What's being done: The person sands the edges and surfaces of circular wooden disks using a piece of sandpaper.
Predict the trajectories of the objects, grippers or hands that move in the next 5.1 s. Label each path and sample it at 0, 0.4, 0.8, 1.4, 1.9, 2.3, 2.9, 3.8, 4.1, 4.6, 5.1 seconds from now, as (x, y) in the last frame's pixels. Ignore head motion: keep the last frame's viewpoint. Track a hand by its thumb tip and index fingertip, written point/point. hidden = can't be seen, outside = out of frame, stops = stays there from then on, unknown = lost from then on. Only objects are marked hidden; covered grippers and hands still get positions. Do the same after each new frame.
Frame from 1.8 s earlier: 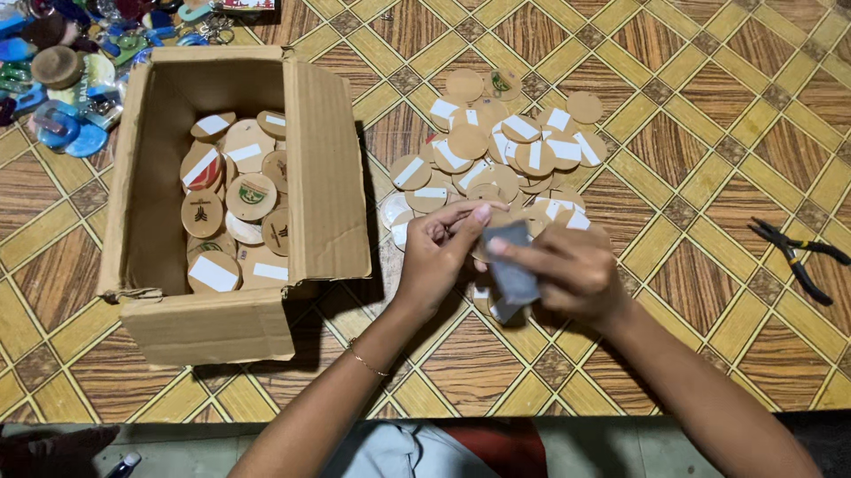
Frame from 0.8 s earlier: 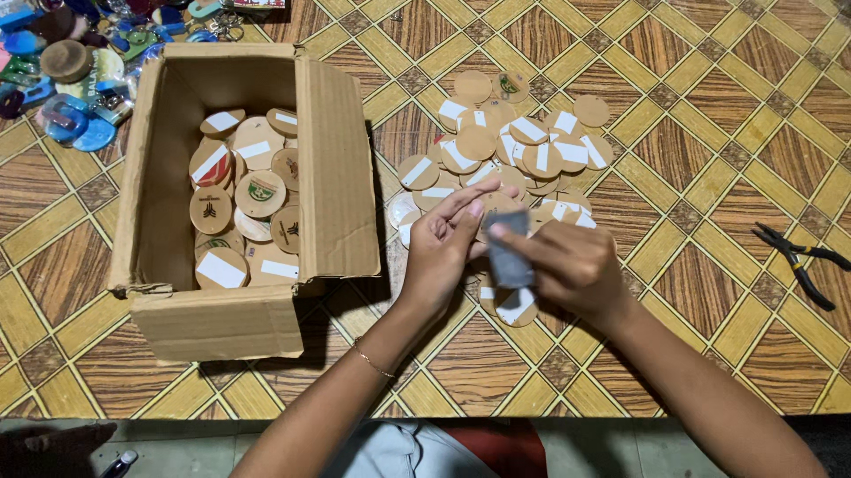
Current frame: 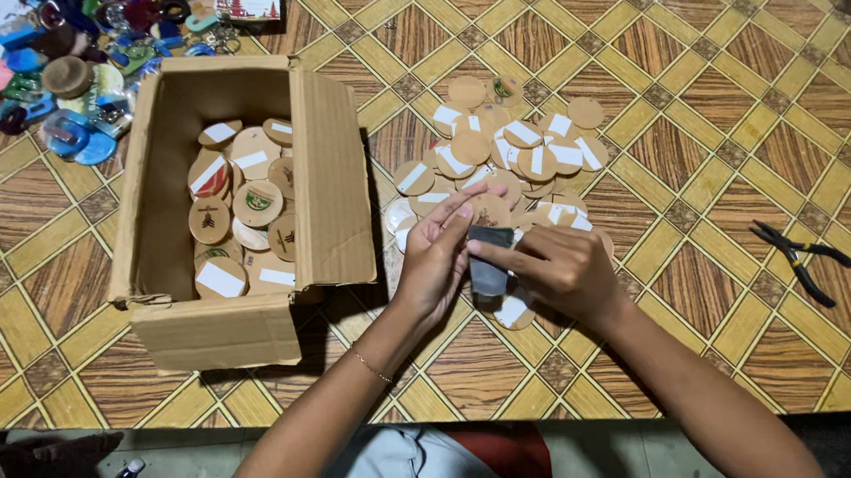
round tan disk with dark print: (487, 218) (487, 216) (485, 215) (506, 228) (505, 238) (506, 238) (509, 239) (508, 241) (515, 247) stops
folded gray sandpaper: (489, 259) (503, 257) (561, 202) (542, 218) (538, 228) stops
left hand: (468, 212)/(478, 189) (472, 212)/(481, 188) (467, 207)/(474, 188) (509, 232)/(499, 213) (514, 240)/(509, 219) (514, 238)/(506, 213) (517, 237)/(512, 207) (520, 242)/(509, 212) (522, 247)/(519, 226) (523, 253)/(519, 234) (519, 251)/(517, 239)
right hand: (496, 262)/(475, 238) (510, 253)/(487, 233) (563, 214)/(544, 191) (542, 212)/(531, 237) (542, 218)/(533, 254) (545, 221)/(539, 256) (545, 220)/(542, 259) (544, 222)/(549, 263) (551, 220)/(556, 258) stops

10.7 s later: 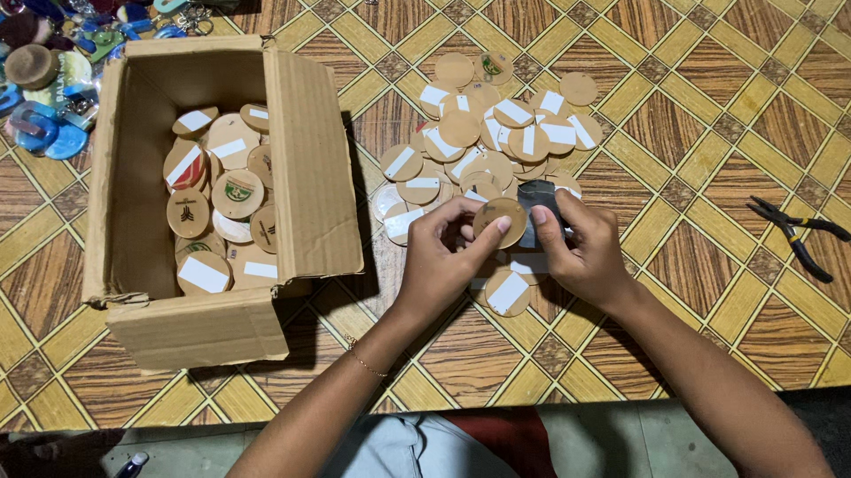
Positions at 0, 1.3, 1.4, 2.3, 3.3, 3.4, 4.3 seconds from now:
folded gray sandpaper: (537, 212) (534, 212) (534, 211) (527, 211) (529, 228) (525, 235) (512, 259)
right hand: (539, 205)/(547, 232) (536, 205)/(545, 231) (535, 205)/(545, 232) (532, 211)/(545, 234) (530, 225)/(508, 205) (530, 225)/(503, 208) (523, 247)/(504, 228)

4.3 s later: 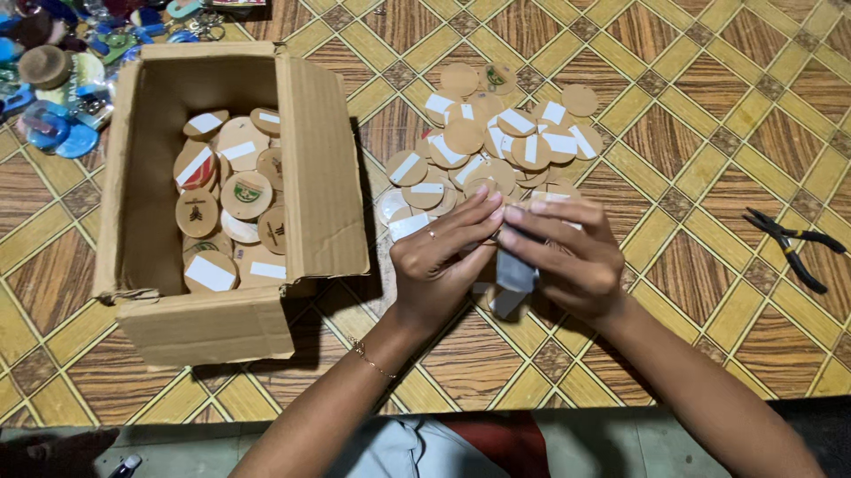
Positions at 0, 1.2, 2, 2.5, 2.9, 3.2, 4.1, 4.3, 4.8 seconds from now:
round tan disk with dark print: hidden (491, 220) (485, 228) (502, 225) hidden hidden (503, 234) (500, 235) (493, 240)
folded gray sandpaper: (516, 264) (532, 212) (509, 212) (493, 239) (505, 229) (497, 237) (517, 203) (504, 228) (510, 215)
left hand: (506, 227)/(506, 218) (508, 215)/(507, 231) (498, 230)/(500, 240) (508, 250)/(501, 251) (509, 245)/(499, 257) (512, 245)/(502, 253) (514, 240)/(509, 245) (515, 241)/(505, 247) (512, 236)/(511, 237)
right hand: (526, 253)/(509, 234) (539, 206)/(533, 205) (522, 224)/(506, 200) (503, 246)/(489, 223) (510, 240)/(494, 220) (508, 243)/(493, 226) (531, 225)/(518, 205) (513, 239)/(499, 222) (521, 230)/(510, 205)

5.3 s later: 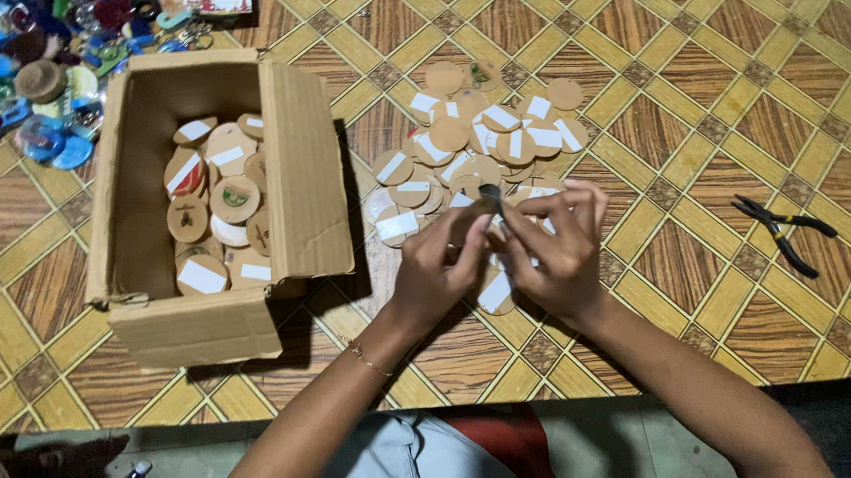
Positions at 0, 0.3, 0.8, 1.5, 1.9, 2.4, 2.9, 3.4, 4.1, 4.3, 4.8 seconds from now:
round tan disk with dark print: (476, 228) (450, 198) (480, 199) (497, 212) (501, 222) (470, 207) (484, 222) (494, 241) (500, 251) (482, 229) (475, 214)
folded gray sandpaper: (492, 200) (502, 207) (511, 209) (537, 184) (519, 191) (498, 212) (500, 220) (500, 222) (502, 225) (503, 225) (486, 249)
left hand: (486, 225)/(489, 219) (433, 191)/(455, 211) (468, 199)/(478, 169) (484, 209)/(484, 194) (490, 215)/(481, 190) (463, 193)/(460, 175) (471, 203)/(470, 186) (483, 214)/(487, 197) (485, 227)/(495, 213) (475, 213)/(481, 198) (462, 194)/(468, 182)
right hand: (505, 222)/(497, 207) (518, 221)/(505, 216) (517, 206)/(501, 218) (548, 185)/(527, 192) (524, 196)/(509, 195) (511, 222)/(490, 198) (512, 232)/(488, 208) (521, 235)/(491, 209) (529, 237)/(494, 219) (521, 243)/(490, 218) (497, 251)/(476, 239)

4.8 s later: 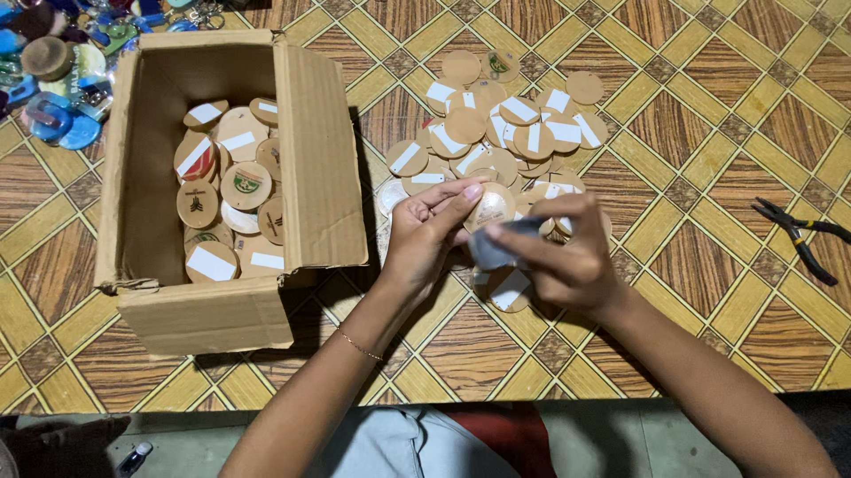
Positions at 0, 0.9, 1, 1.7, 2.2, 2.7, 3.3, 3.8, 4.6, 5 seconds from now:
round tan disk with dark print: (489, 210) (499, 214) (503, 219) (499, 225) (485, 215) (503, 211) (492, 222) (494, 225) (497, 231) (477, 212)
folded gray sandpaper: (501, 246) (528, 224) (532, 191) (507, 197) (518, 197) (491, 235) (523, 213) (524, 227) (527, 224) (517, 210)
left hand: (477, 189)/(483, 177) (489, 195)/(497, 186) (490, 199)/(501, 191) (515, 244)/(520, 207) (491, 225)/(511, 208) (488, 236)/(511, 235) (493, 233)/(524, 217) (506, 228)/(533, 185) (496, 230)/(531, 192) (489, 204)/(511, 172)
right hand: (512, 248)/(492, 236) (544, 212)/(520, 203) (544, 197)/(528, 178) (528, 211)/(508, 187) (527, 216)/(512, 187) (506, 246)/(488, 221) (531, 230)/(512, 204) (533, 236)/(515, 212) (535, 234)/(518, 210) (524, 224)/(510, 196)

